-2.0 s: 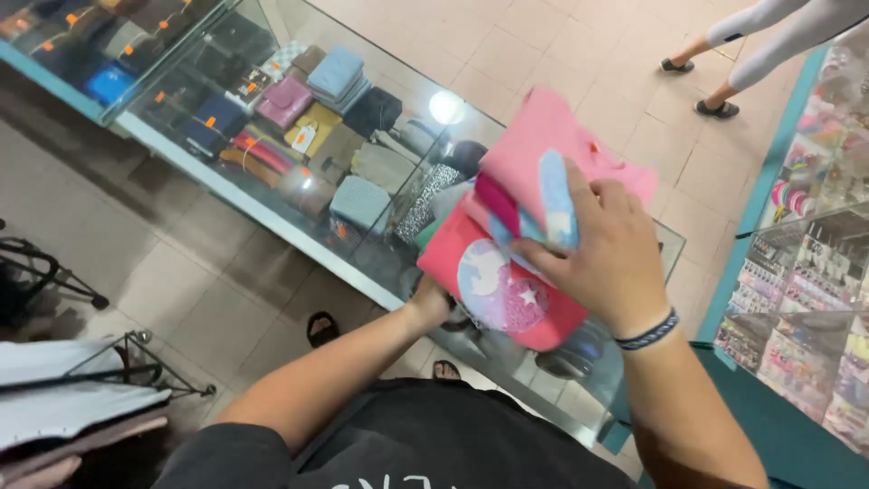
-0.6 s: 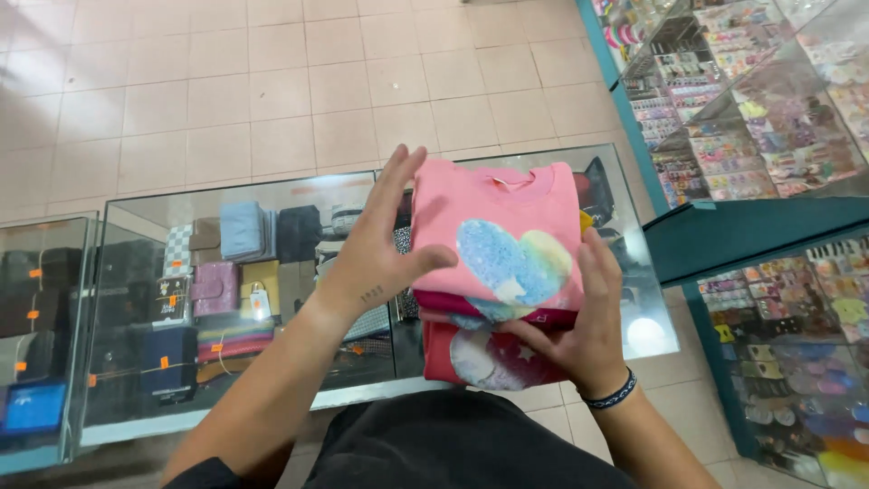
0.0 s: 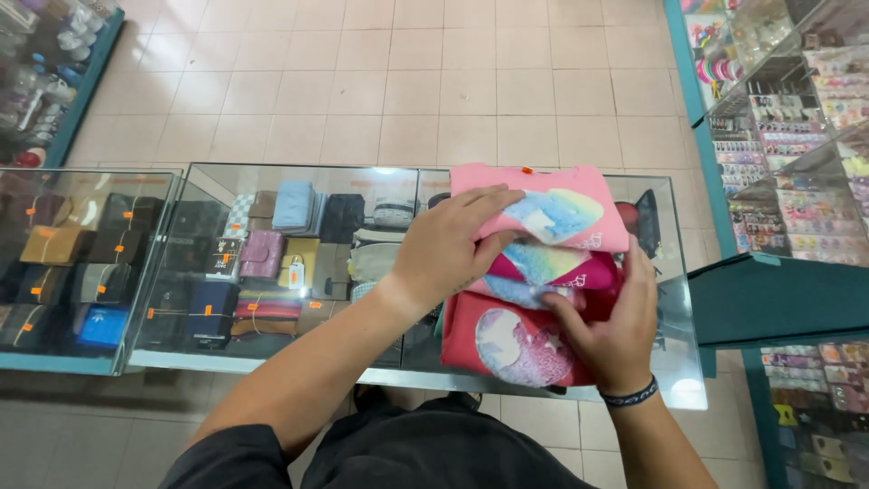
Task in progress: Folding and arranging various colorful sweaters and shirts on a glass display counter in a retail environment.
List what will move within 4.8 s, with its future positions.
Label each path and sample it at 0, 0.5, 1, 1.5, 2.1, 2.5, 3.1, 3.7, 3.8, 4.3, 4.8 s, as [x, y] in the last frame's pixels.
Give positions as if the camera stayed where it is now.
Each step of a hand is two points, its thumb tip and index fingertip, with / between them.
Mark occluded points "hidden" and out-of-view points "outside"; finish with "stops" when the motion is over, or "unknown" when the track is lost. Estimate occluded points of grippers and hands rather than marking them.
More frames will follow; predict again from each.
light pink sweater with heart print: [540, 208] [482, 138] [287, 229] [282, 289] [262, 271] [287, 310] [244, 303] [266, 286] [268, 287] [253, 303] [252, 297]
magenta sweater with heart print: [563, 268] [527, 235] [543, 227] stops
stack of folded colorful sweaters: [523, 333] [509, 329] [533, 312] stops
left hand: [511, 233]/[522, 195] [406, 159]/[418, 131] [261, 264]/[267, 240] [233, 304]/[242, 272] [202, 289]/[235, 269] [230, 296]/[262, 289] [212, 291]/[235, 267] [201, 343]/[219, 339] [199, 315]/[230, 304] [203, 317]/[218, 303] [206, 290]/[221, 265]
right hand: [545, 299]/[630, 238] [522, 311]/[565, 264] [469, 307]/[535, 260] [302, 315]/[350, 292] [295, 293]/[316, 273] [326, 314]/[336, 319] [266, 300]/[287, 279] [343, 315]/[340, 291] [338, 316]/[333, 271] [289, 317]/[302, 280] [290, 290]/[322, 282]

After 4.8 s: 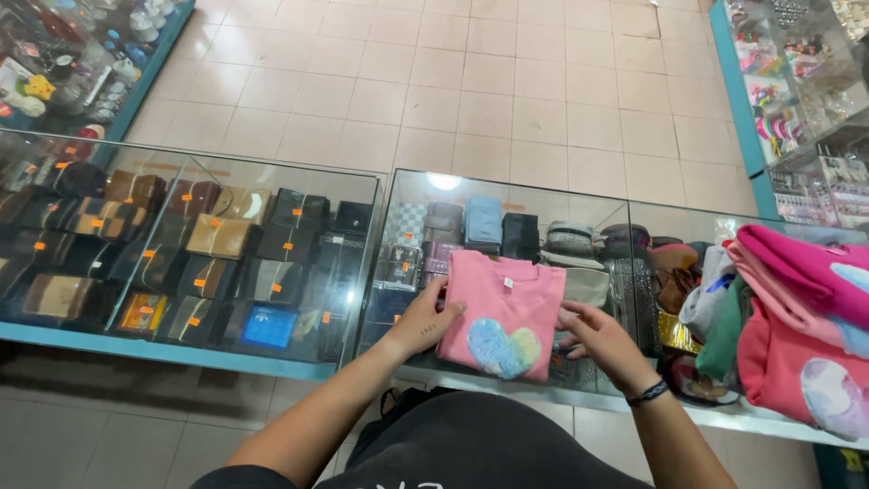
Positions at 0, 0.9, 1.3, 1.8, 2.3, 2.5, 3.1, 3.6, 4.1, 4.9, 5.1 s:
light pink sweater with heart print: [502, 315] [511, 265] [505, 271] [515, 243] [505, 234] [504, 247] [515, 254] [449, 234] [442, 257] [450, 294] [471, 295]
left hand: [468, 304]/[458, 279] [435, 305]/[444, 318] [499, 343]/[480, 302] [495, 304]/[467, 286] [391, 250]/[399, 263] [421, 324]/[421, 348] [441, 249]/[461, 244] [473, 298]/[472, 304] [419, 284]/[410, 284] [434, 336]/[421, 275] [442, 338]/[435, 300]
right hand: [558, 313]/[563, 305] [559, 323]/[552, 323] [514, 355]/[536, 322] [569, 295]/[567, 310] [578, 290]/[584, 290] [579, 286]/[591, 280] [595, 291]/[596, 285] [477, 324]/[484, 295] [538, 324]/[545, 302] [558, 246]/[546, 246] [567, 222]/[574, 218]

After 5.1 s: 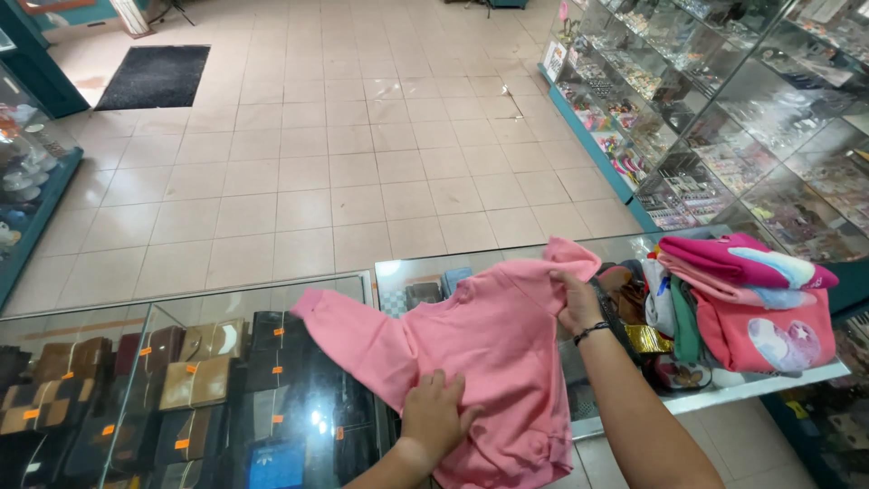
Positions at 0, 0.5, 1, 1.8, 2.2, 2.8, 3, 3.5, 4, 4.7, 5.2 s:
light pink sweater with heart print: [492, 360] [484, 369] [450, 387] [400, 361] [400, 362] [404, 335] [404, 346] [412, 359] [405, 353] [468, 339] [455, 357]
left hand: [481, 409]/[460, 376] [387, 395]/[364, 365] [326, 424]/[323, 400] [269, 345]/[268, 322] [281, 340]/[268, 328] [382, 443]/[379, 417] [375, 445]/[368, 448] [185, 356]/[125, 362] [200, 245]/[211, 253] [385, 317]/[382, 304] [371, 397]/[358, 420]
right hand: [548, 274]/[551, 269] [599, 294]/[597, 296] [513, 396]/[507, 369] [466, 438]/[477, 430] [467, 461]/[470, 446] [478, 428]/[467, 400] [463, 422]/[461, 378] [426, 431]/[416, 414] [375, 457]/[371, 449] [493, 454]/[487, 448] [548, 417]/[544, 409]

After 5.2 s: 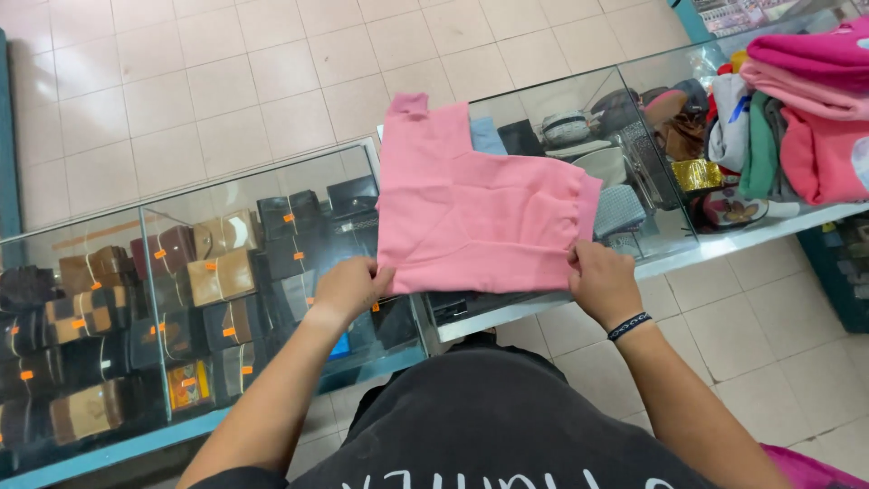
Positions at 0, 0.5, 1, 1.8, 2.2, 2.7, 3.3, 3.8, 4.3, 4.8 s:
light pink sweater with heart print: [475, 220] [461, 230] [463, 227] [469, 227] [468, 240] [467, 237] [474, 243] [470, 240] [466, 232] [475, 248]
left hand: [392, 271]/[382, 293] [370, 182]/[349, 182] [499, 230]/[489, 221] [453, 296]/[455, 257] [439, 288]/[436, 279] [375, 157]/[363, 157] [370, 274]/[371, 257] [387, 276]/[383, 238] [389, 252]/[392, 215] [404, 260]/[426, 255]
right hand: [578, 268]/[573, 260] [554, 259]/[553, 242] [591, 199]/[538, 205] [573, 247]/[586, 236] [553, 204]/[575, 171] [551, 178]/[555, 177] [561, 185]/[552, 184] [473, 245]/[463, 199] [446, 233]/[448, 179] [483, 248]/[481, 184]

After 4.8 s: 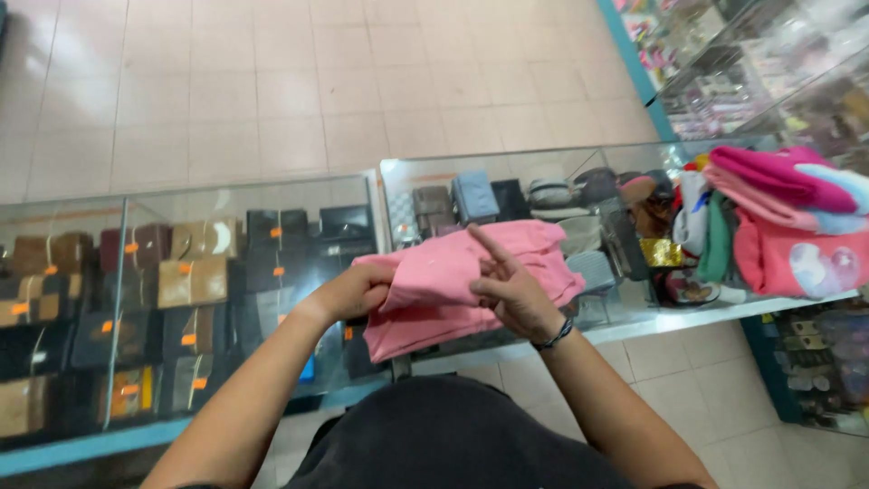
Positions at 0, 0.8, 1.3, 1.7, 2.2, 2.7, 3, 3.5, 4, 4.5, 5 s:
light pink sweater with heart print: [462, 288] [455, 279] [461, 271] [467, 283] [474, 279] [476, 269] [451, 275] [470, 265] [530, 247] [542, 247] [542, 233]
left hand: [390, 290]/[412, 289] [415, 264]/[418, 267] [405, 255]/[403, 256] [440, 241]/[437, 241] [488, 233]/[480, 234] [336, 282]/[338, 281] [367, 280]/[359, 291] [452, 237]/[455, 248] [523, 301]/[518, 281] [493, 243]/[486, 218] [466, 237]/[441, 221]
right hand: [470, 288]/[475, 228] [529, 225]/[545, 226] [539, 224]/[537, 224] [535, 244]/[552, 222] [518, 252]/[525, 236] [435, 307]/[431, 268] [401, 323]/[389, 271] [502, 217]/[448, 231] [530, 248]/[579, 206] [512, 317]/[503, 243] [528, 270]/[558, 226]

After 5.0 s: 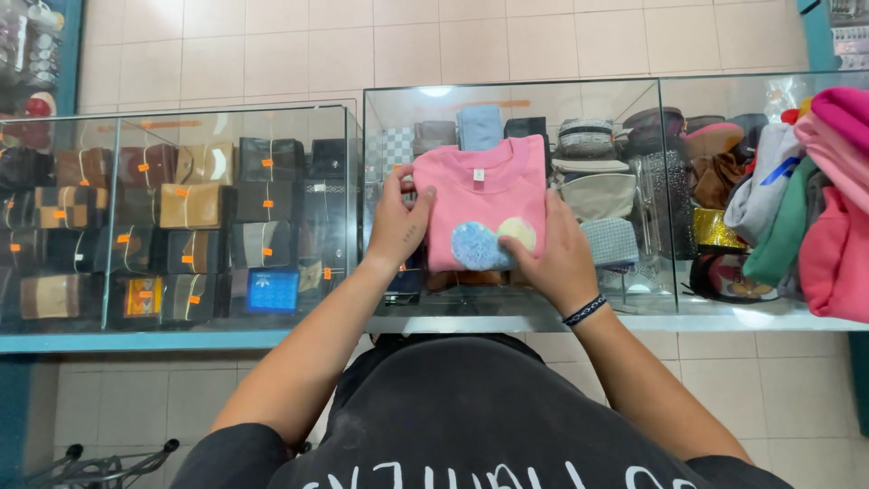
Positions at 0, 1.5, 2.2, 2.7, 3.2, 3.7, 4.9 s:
light pink sweater with heart print: [481, 204] [86, 207] [107, 193] stops
magenta sweater with heart print: [845, 115] [845, 115] [845, 115] outside outside [551, 196] [480, 241]
left hand: [432, 191]/[412, 168] [206, 229]/[186, 184] [307, 261]/[294, 229] [424, 248]/[413, 213] [555, 206]/[576, 205] [472, 198]/[508, 195] [441, 234]/[429, 217]
right hand: [500, 238]/[548, 189] [392, 251]/[396, 255] [847, 202]/[846, 176] outside outside [568, 281]/[556, 266] [535, 238]/[537, 236]

